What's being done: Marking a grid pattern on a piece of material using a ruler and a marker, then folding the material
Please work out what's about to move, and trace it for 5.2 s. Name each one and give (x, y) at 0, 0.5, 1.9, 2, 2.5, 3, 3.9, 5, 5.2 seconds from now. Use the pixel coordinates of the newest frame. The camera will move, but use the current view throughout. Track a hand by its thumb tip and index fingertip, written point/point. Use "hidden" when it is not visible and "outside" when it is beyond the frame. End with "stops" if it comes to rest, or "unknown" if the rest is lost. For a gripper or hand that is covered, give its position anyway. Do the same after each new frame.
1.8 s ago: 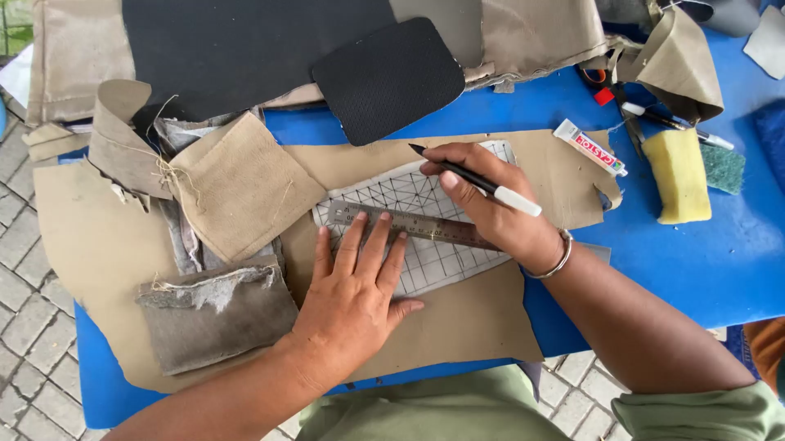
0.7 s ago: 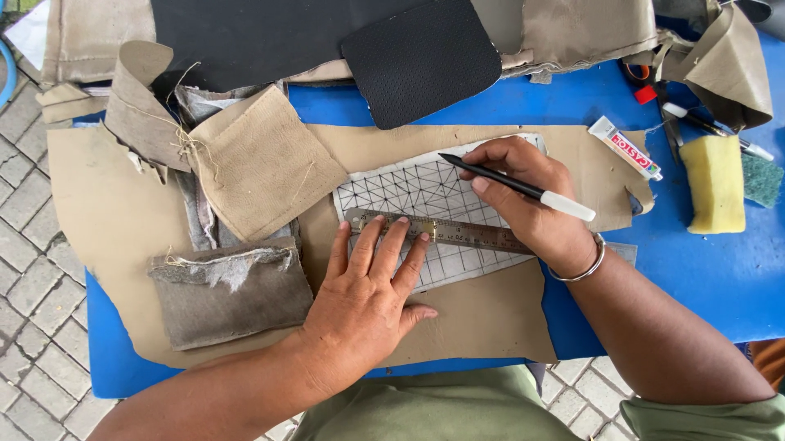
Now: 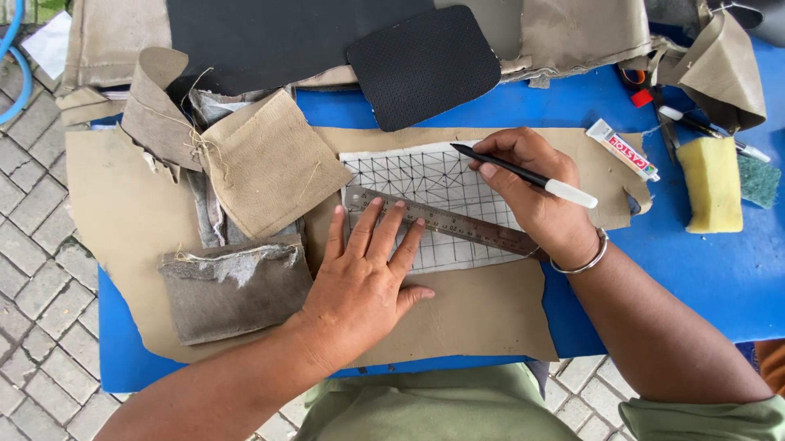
white grid-marked material with black backing: (442, 208) (450, 203) (450, 203) (450, 203) (450, 203) (450, 203) (451, 215) (469, 228) (457, 227)
steel ruler: (481, 233) (492, 235) (488, 226) (488, 227) (487, 228) (491, 228) (526, 213) (573, 168) (569, 175)
black marker with white cap: (524, 174) (531, 176) (520, 186) (519, 188) (515, 198) (558, 192) (588, 278) (634, 213) (614, 213)
left hand: (433, 292)/(418, 224) (449, 296)/(434, 227) (453, 271)/(447, 213) (453, 271)/(447, 213) (453, 271)/(447, 213) (452, 272)/(446, 214) (422, 222)/(403, 158) (434, 290)/(430, 224) (405, 284)/(407, 220)
right hand: (484, 166)/(479, 151) (485, 178)/(478, 165) (488, 192)/(477, 189) (488, 194)/(479, 189) (485, 197)/(477, 193) (517, 188)/(506, 186) (568, 266)/(567, 243) (609, 209)/(619, 181) (606, 211)/(606, 183)

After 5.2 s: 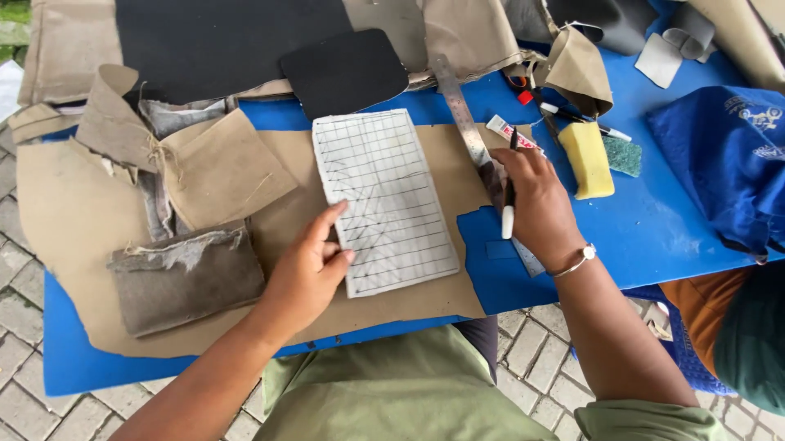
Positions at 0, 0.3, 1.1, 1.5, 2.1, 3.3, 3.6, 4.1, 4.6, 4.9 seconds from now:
white grid-marked material with black backing: (384, 201) (376, 201) (373, 188) (365, 181) (375, 84) (368, 118) (368, 117) (368, 115) (369, 117) (368, 122)
black marker with white cap: (510, 183) (518, 160) (502, 165) stops
left hand: (345, 256)/(342, 201) (345, 259)/(340, 210) (364, 283)/(357, 273) (356, 273)/(355, 253) (329, 140)/(332, 163) (336, 203)/(343, 202) (342, 199)/(345, 200) (342, 190)/(343, 196) (338, 196)/(344, 192) (338, 202)/(354, 197)
right hand: (502, 180)/(497, 156) (519, 150)/(503, 139) (422, 272)/(413, 266) (412, 224)/(414, 223) (434, 141)/(409, 130) (405, 194)/(396, 199) (397, 201)/(397, 200) (397, 199)/(398, 198) (401, 190)/(398, 195) (484, 128)/(481, 124)

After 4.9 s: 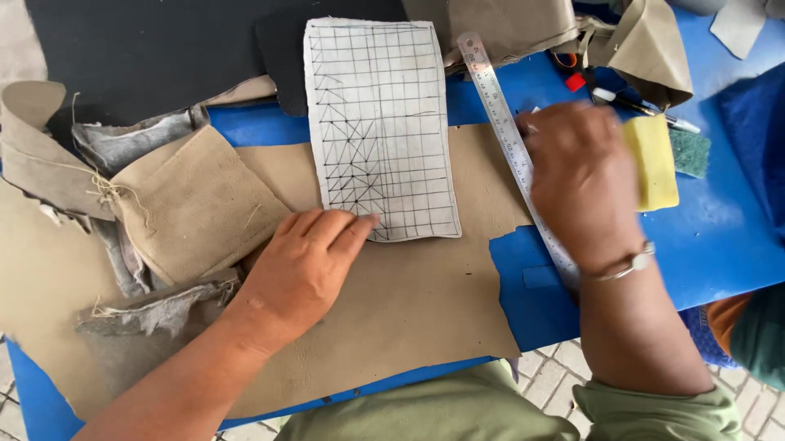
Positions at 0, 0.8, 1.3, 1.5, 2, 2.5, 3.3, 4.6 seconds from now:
Castol glue tube: (552, 131) (375, 234) (381, 238) (395, 237) (429, 230) (447, 227) (434, 210) (414, 216)
left hand: (349, 238)/(367, 228) (396, 330)/(372, 269) (396, 326)/(370, 263) (386, 308)/(367, 267) (406, 327)/(381, 254) (406, 329)/(384, 253) (408, 335)/(378, 259) (402, 323)/(376, 251)
right hand: (533, 135)/(528, 128) (340, 246)/(341, 230) (337, 249)/(340, 237) (352, 247)/(355, 240) (386, 235)/(390, 231) (405, 234)/(412, 228) (385, 229)/(398, 216) (386, 221)/(386, 219)

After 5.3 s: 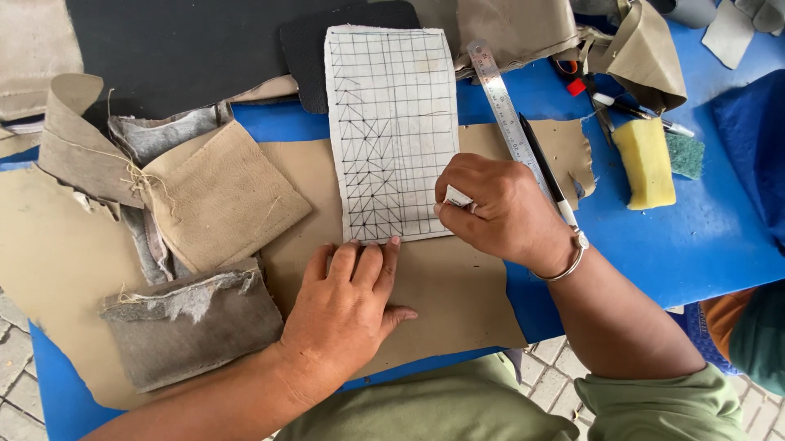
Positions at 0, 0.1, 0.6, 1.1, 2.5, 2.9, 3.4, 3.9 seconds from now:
Castol glue tube: (456, 200) (456, 200) (476, 193) (380, 206) (422, 193) (437, 193) (459, 187) (480, 171)
right hand: (445, 201)/(442, 205) (447, 203)/(442, 205) (471, 202)/(475, 203) (370, 213)/(366, 197) (407, 199)/(408, 193) (421, 198)/(422, 192) (451, 190)/(445, 188) (469, 181)/(464, 177)

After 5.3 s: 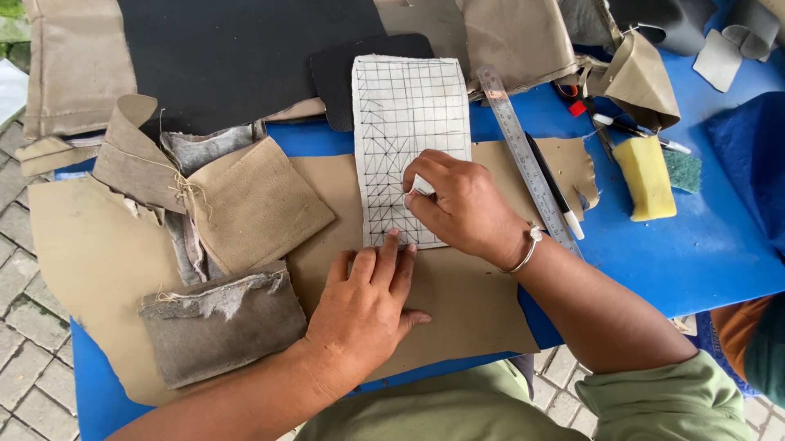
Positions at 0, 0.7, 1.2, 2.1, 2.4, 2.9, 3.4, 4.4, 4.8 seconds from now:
Castol glue tube: (421, 187) (435, 185) (455, 181) (462, 171) (418, 180) (404, 184) (389, 181) (432, 172) (443, 171)
right hand: (413, 194)/(409, 189) (426, 189)/(423, 186) (452, 185)/(444, 185) (451, 177)/(447, 176) (404, 185)/(405, 174) (388, 192)/(389, 178) (375, 185)/(375, 178) (419, 179)/(420, 176) (429, 173)/(430, 172)

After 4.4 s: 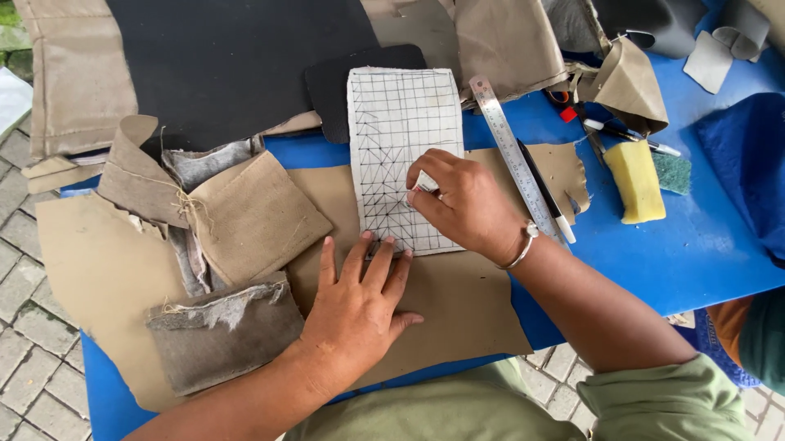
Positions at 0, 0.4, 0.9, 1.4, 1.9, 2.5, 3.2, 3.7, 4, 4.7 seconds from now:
Castol glue tube: (424, 184) (435, 182) (453, 177) (473, 172) (418, 193) (404, 198) (427, 186) (447, 182) (459, 177) (412, 189)
left hand: (421, 316)/(404, 256) (424, 320)/(405, 256) (424, 323)/(407, 258) (425, 324)/(408, 258) (428, 338)/(408, 272) (427, 337)/(406, 271) (427, 337)/(406, 273) stops
right hand: (412, 191)/(413, 188) (422, 185)/(423, 184) (447, 184)/(443, 183) (475, 178)/(462, 179) (400, 200)/(403, 189) (393, 200)/(390, 195) (418, 193)/(417, 190) (441, 190)/(435, 189) (459, 183)/(448, 186) (394, 196)/(397, 184)

